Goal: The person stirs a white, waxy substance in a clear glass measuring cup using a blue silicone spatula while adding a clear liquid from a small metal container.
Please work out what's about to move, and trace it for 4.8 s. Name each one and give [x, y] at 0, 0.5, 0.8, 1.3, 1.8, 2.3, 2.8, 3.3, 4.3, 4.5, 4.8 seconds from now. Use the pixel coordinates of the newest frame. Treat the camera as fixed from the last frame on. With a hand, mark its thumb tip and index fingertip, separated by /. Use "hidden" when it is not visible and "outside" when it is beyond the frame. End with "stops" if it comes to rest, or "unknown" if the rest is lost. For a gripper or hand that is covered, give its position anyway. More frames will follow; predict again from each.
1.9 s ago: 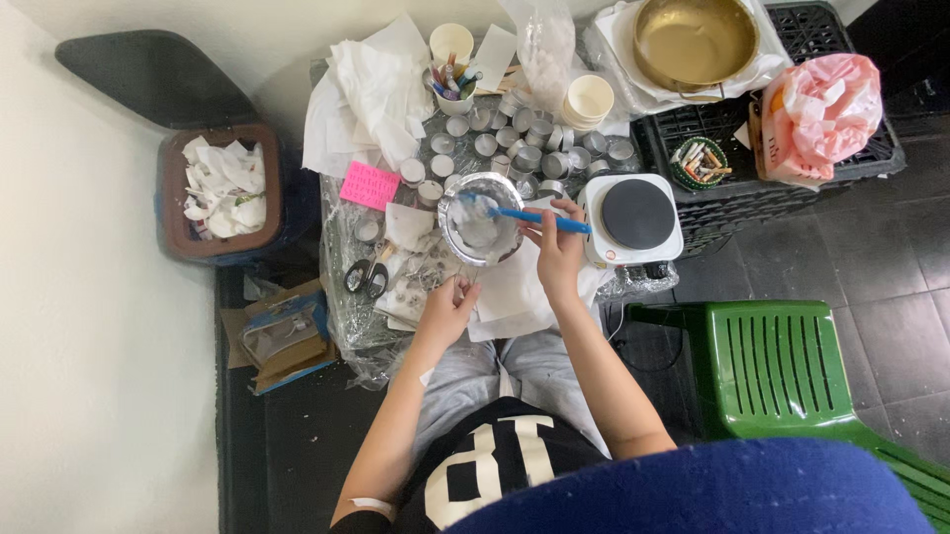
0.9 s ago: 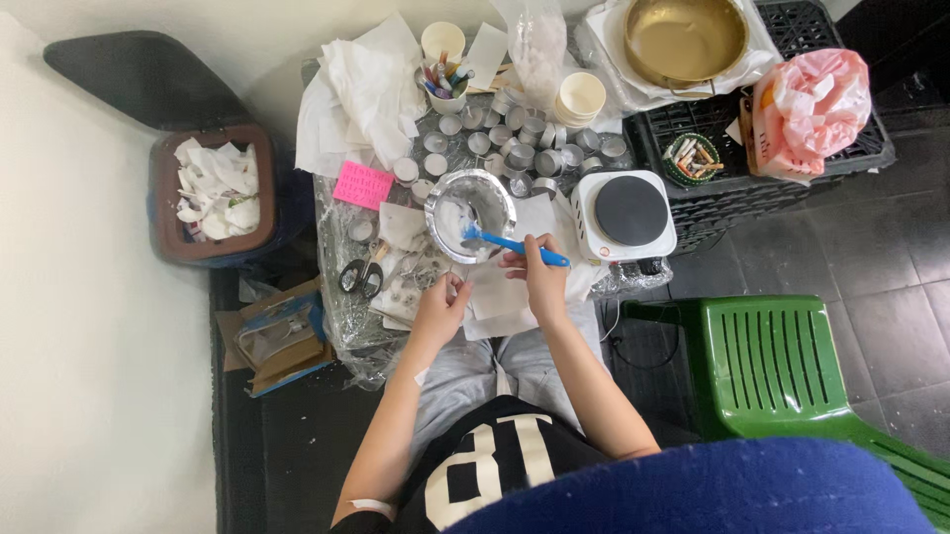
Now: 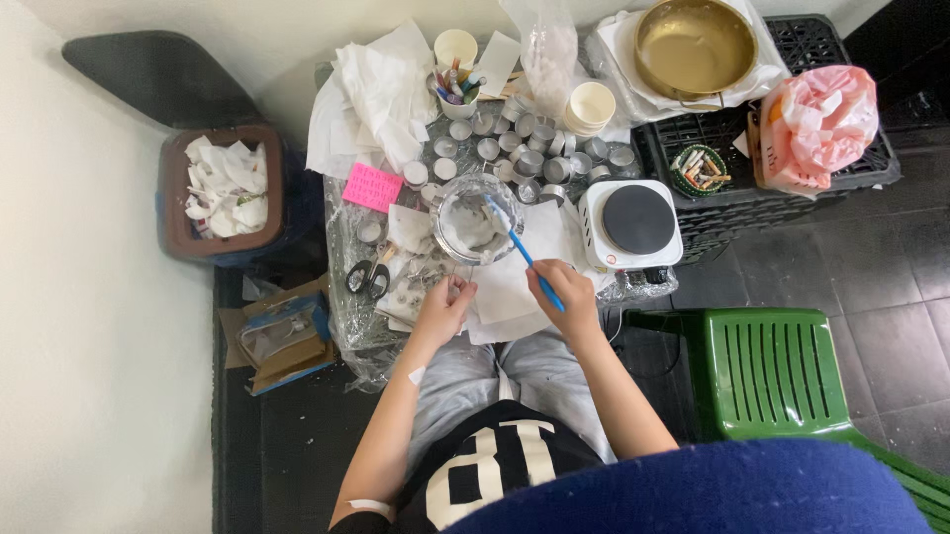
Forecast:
blue silicone spatula: [524, 254] [519, 258] [524, 247] [520, 267] [517, 260] [515, 259] [554, 245] [524, 249] [529, 211] [522, 231] [525, 227]
right hand: [529, 271]/[536, 266] [543, 255]/[539, 267] [558, 252]/[549, 257] [525, 287]/[532, 282] [531, 258]/[534, 269] [545, 265]/[532, 269] [587, 267]/[580, 267] [534, 269]/[538, 267] [535, 218]/[532, 211] [532, 230]/[529, 229] [537, 232]/[536, 227]

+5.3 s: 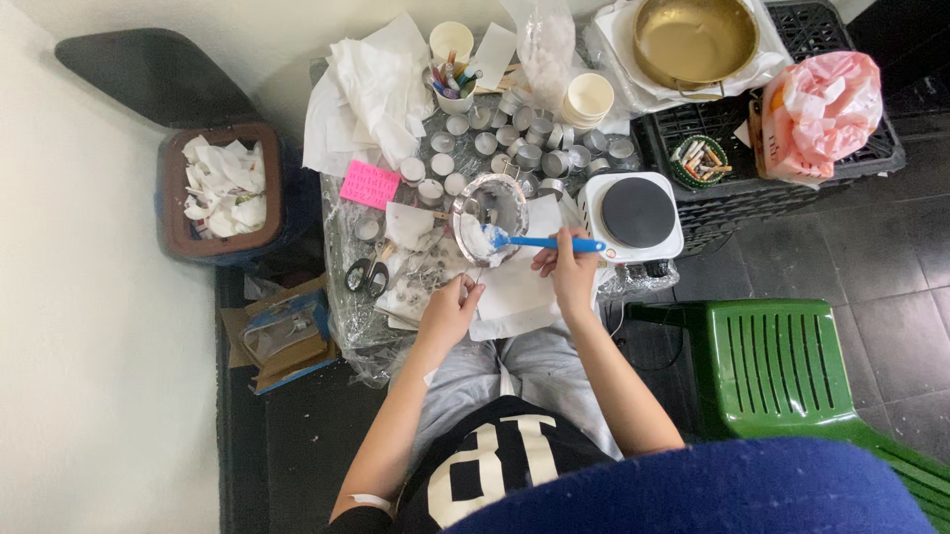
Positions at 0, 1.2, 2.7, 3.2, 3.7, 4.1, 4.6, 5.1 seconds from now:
blue silicone spatula: [534, 242] [529, 244] [530, 221] [541, 251] [544, 239] [594, 237] [518, 236] [546, 241]
right hand: [562, 229]/[555, 239] [537, 265]/[542, 260] [536, 224]/[532, 218] [562, 241]/[552, 245] [582, 240]/[562, 243] [637, 265]/[619, 255] [531, 240]/[528, 234] [567, 232]/[557, 237]

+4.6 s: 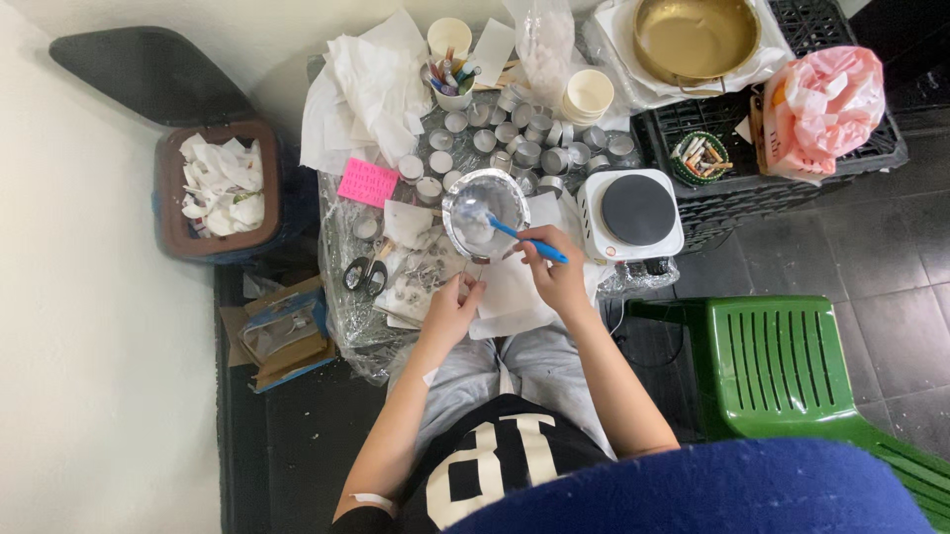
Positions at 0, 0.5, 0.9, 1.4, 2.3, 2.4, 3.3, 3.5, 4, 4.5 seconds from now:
blue silicone spatula: [515, 234] [543, 238] [523, 240] [572, 239] [525, 220] [535, 206] [534, 206] [498, 242] [515, 224] [531, 227]
right hand: [528, 238]/[525, 232] [564, 229]/[554, 235] [555, 243]/[540, 244] [601, 271]/[594, 262] [549, 204]/[537, 216] [564, 191]/[548, 201] [550, 202]/[553, 204] [505, 248]/[514, 241] [525, 244]/[519, 231] [534, 236]/[531, 224]

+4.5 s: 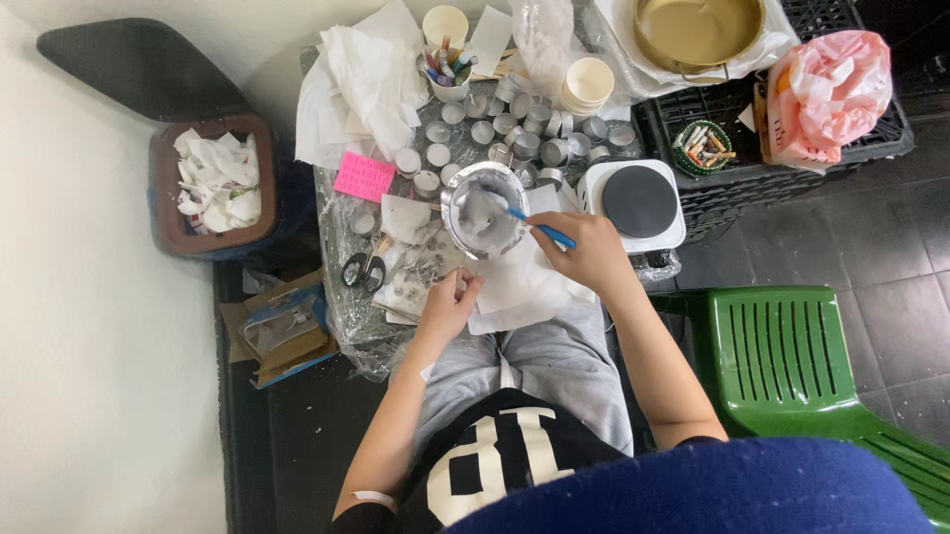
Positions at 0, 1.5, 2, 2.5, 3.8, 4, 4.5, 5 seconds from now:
blue silicone spatula: [530, 223] [543, 236] [515, 225] [533, 201] [514, 251] [510, 260] [520, 239] [575, 240]
left hand: [481, 282]/[474, 286] [474, 277]/[469, 284] [457, 275]/[448, 277] [449, 274]/[437, 274] [462, 272]/[452, 272] [474, 278]/[464, 282] stops
right hand: [533, 232]/[529, 219] [557, 273]/[555, 259] [524, 241]/[522, 234] [545, 204]/[544, 198] [529, 264]/[529, 264] [528, 268]/[525, 269] [550, 248]/[539, 246] [601, 278]/[601, 265]

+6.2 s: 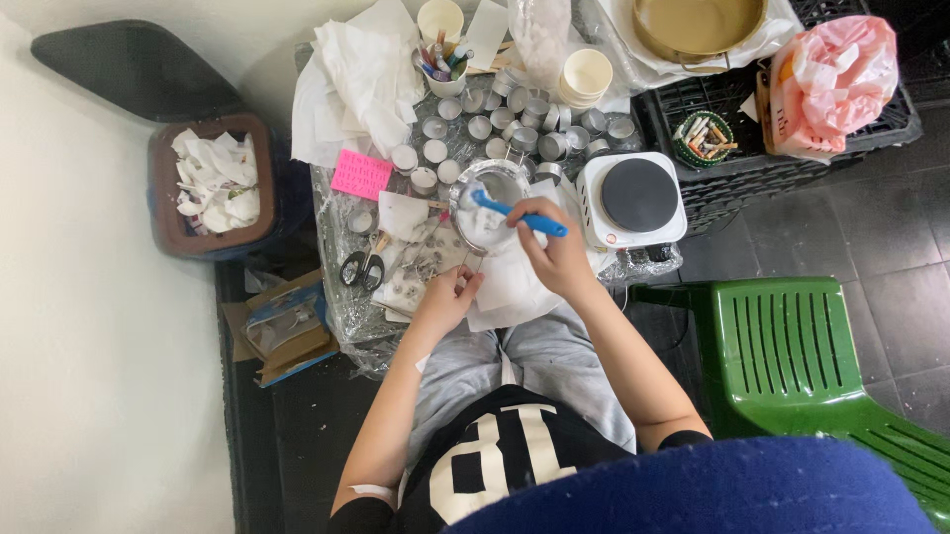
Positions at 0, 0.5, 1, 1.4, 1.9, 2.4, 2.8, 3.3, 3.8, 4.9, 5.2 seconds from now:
blue silicone spatula: [512, 212] [531, 207] [549, 215] [525, 239] [558, 232] [529, 228] [541, 225] [523, 233] [563, 229] [540, 195] [540, 195]
right hand: [522, 225]/[520, 217] [532, 221]/[530, 211] [556, 216]/[553, 214] [552, 239]/[537, 239] [589, 256]/[581, 244] [547, 237]/[545, 227] [564, 224]/[557, 218] [558, 236]/[543, 235] [600, 251]/[590, 241] [493, 256]/[510, 247] [494, 253]/[502, 247]

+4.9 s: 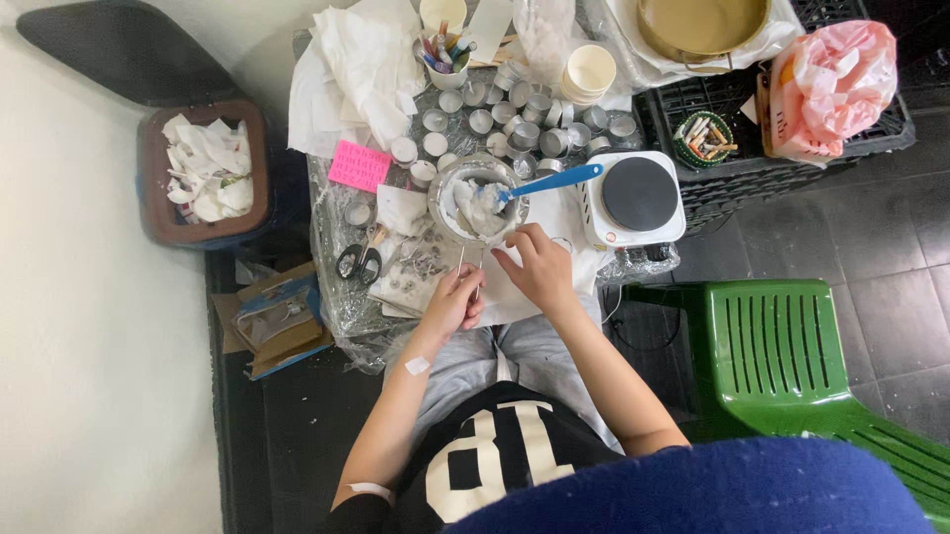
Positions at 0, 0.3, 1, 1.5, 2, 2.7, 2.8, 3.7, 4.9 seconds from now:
metal melting pot with wire handle: [477, 200] [476, 201] [484, 203] [488, 204] [486, 203] [483, 201] [482, 202] [484, 203] [495, 207]
right hand: [495, 252]/[511, 243] [495, 248]/[504, 243] [503, 240]/[508, 233] [518, 210]/[522, 202] [535, 235]/[535, 221] [525, 230]/[531, 223] [523, 228]/[529, 221] [524, 221]/[525, 210] [535, 237]/[523, 221]

